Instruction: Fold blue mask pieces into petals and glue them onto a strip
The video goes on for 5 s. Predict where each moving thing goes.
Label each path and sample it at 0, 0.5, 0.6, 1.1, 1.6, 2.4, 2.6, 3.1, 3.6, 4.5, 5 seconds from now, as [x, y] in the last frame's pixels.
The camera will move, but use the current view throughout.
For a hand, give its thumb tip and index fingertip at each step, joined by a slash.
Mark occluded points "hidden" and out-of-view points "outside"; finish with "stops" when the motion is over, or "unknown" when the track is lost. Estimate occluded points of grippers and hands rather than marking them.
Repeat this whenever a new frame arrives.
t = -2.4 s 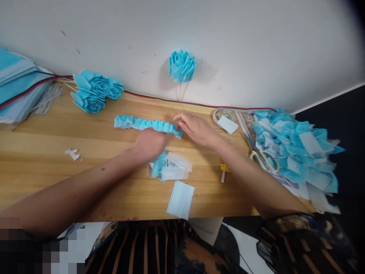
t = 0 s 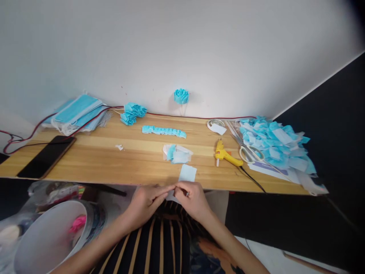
small white rectangular mask piece: [218, 129] [218, 129] [218, 129] [218, 129] [218, 129] [224, 121] [222, 125] [202, 141] stops
left hand: [165, 191]/[173, 185] [155, 180]/[161, 176] [158, 177]/[164, 173] [156, 176]/[161, 172] [151, 169]/[155, 166] [154, 167]/[159, 164] [153, 168]/[159, 165] [153, 169]/[158, 165] [153, 168]/[159, 164] [153, 164]/[153, 167] [170, 154]/[173, 157]
right hand: [178, 188]/[173, 196] [203, 183]/[200, 194] [202, 181]/[199, 190] [205, 171]/[200, 180] [234, 129]/[231, 125] [229, 124]/[227, 124] [228, 127]/[225, 127] [216, 127]/[216, 130] [210, 125]/[214, 129] [199, 145]/[196, 143] [194, 174]/[191, 168]

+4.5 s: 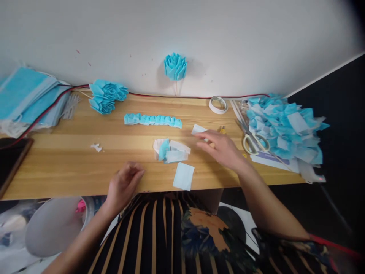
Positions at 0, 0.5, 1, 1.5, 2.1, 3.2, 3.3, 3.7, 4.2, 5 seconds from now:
layered blue and white mask piece: [175, 151] [175, 151] [175, 151] [175, 151] [175, 151] [175, 151] [175, 151] [175, 151] [175, 151] [174, 140]
left hand: [142, 170]/[142, 172] [161, 164]/[165, 164] [173, 157]/[182, 147] [168, 144]/[170, 130] [164, 133]/[170, 138] [165, 139]/[169, 131] [166, 139]/[170, 133] [135, 127]/[142, 120] [154, 150]/[160, 144] [169, 137]/[167, 141]
right hand: [198, 141]/[194, 136] [191, 180]/[188, 170] [183, 193]/[178, 182] [202, 161]/[199, 155] [171, 137]/[162, 134] [179, 136]/[168, 139] [180, 137]/[168, 140] [184, 179]/[180, 186] [180, 197]/[172, 201] [200, 149]/[195, 134]

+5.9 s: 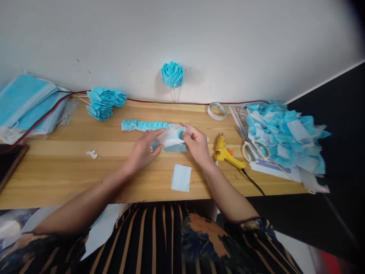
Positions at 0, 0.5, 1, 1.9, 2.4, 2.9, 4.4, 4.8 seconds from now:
layered blue and white mask piece: [174, 135] [184, 131] [188, 127] [168, 131] [168, 140] [161, 141] [177, 136] [172, 144]
thin white mask layer: [172, 142] [177, 148] [171, 168] stops
small folded blue mask scrap: [155, 145] [155, 149] [155, 154] [154, 157] stops
left hand: [161, 146]/[167, 131] [161, 157]/[170, 159] [165, 157]/[169, 150] [164, 136]/[162, 137] [167, 136]/[170, 138] [159, 127]/[160, 134] [159, 129]/[167, 124] [152, 121]/[169, 125]
right hand: [182, 134]/[178, 126] [190, 129]/[188, 126] [194, 127]/[192, 126] [179, 133]/[177, 120] [179, 139]/[174, 137] [179, 141]/[173, 137] [184, 134]/[186, 133] [180, 140]/[179, 138]

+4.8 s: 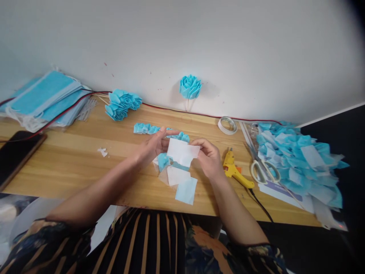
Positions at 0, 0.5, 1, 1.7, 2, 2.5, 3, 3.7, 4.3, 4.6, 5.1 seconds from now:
layered blue and white mask piece: [182, 151] [177, 149] [181, 157] [181, 150] [182, 149] [182, 148] [208, 131] [207, 132] [197, 135] [198, 138] [187, 142]
left hand: [167, 127]/[180, 133] [174, 140]/[176, 128] [180, 148]/[183, 132] [179, 151]/[181, 129] [179, 148]/[181, 129] [175, 141]/[176, 124] [156, 126]/[157, 114] [173, 136]/[179, 127] [172, 135]/[169, 137] [199, 155]/[205, 138] [184, 139]/[189, 129]
right hand: [190, 149]/[190, 147] [193, 149]/[186, 149] [185, 150]/[183, 154] [194, 143]/[186, 147] [190, 144]/[189, 150] [191, 142]/[189, 145] [216, 129]/[214, 135] [217, 129]/[214, 136] [207, 132]/[204, 135] [206, 133]/[206, 128] [210, 133]/[207, 125]

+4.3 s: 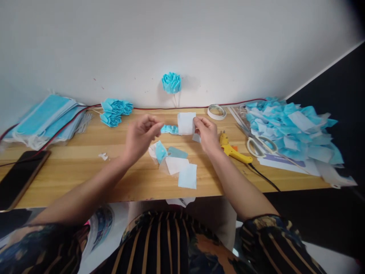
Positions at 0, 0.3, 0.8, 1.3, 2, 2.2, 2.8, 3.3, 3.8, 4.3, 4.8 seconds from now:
layered blue and white mask piece: [186, 123] [188, 126] [179, 131] [182, 132] [177, 133] [180, 129] [169, 130] [175, 138] [168, 130] [169, 130] [171, 131]
left hand: [161, 124]/[159, 127] [190, 139]/[193, 124] [175, 128]/[178, 120] [182, 134]/[177, 134] [173, 131]/[172, 135] [167, 128]/[169, 125] [171, 132]/[173, 128] [177, 138]/[179, 138] [167, 128]/[172, 127] [170, 128]/[174, 129] [176, 138]/[176, 127]
right hand: [194, 118]/[193, 123] [194, 120]/[194, 116] [196, 117]/[193, 113] [188, 122]/[192, 132] [187, 125]/[188, 129] [190, 123]/[191, 127] [194, 122]/[184, 118] [182, 132]/[179, 125] [184, 134]/[176, 131] [179, 135]/[177, 135] [181, 135]/[180, 136]

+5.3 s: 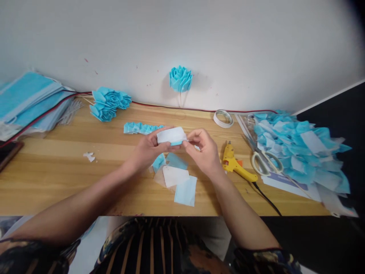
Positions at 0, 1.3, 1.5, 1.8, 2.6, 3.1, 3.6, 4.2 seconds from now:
left hand: [176, 142]/[175, 126] [176, 142]/[176, 146] [178, 146]/[176, 152] [174, 139]/[174, 145] [170, 134]/[173, 141] [174, 137]/[175, 137] [176, 140]/[178, 139] [176, 140]/[175, 129]
right hand: [184, 141]/[187, 139] [189, 138]/[186, 122] [187, 139]/[185, 124] [192, 142]/[187, 123] [181, 146]/[175, 150] [178, 147]/[173, 148] [181, 144]/[180, 144] [182, 142]/[182, 128]

